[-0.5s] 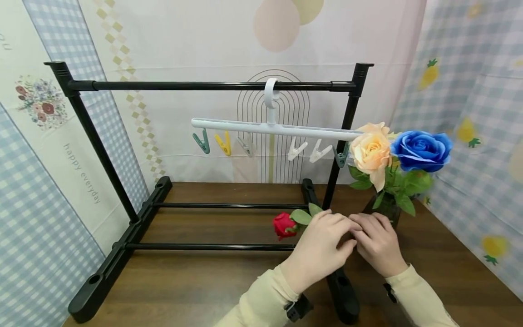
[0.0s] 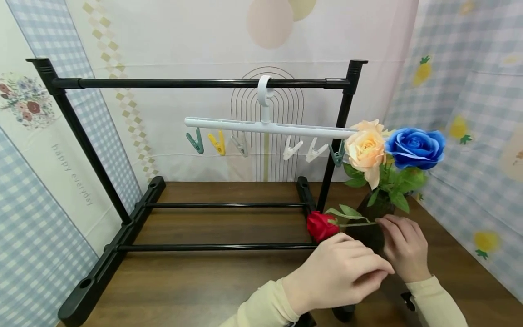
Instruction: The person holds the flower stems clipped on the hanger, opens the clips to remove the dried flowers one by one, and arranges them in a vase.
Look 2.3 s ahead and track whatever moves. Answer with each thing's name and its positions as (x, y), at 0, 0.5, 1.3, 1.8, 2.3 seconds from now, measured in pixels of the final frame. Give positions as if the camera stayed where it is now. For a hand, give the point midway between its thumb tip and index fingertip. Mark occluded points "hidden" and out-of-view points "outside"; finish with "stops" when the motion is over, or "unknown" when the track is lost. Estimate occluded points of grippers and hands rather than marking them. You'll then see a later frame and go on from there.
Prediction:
red rose with green stem: (328, 225) (383, 199) (503, 141) (460, 137) (445, 152)
left hand: (390, 274) (396, 280) (378, 249) (377, 230) (374, 218)

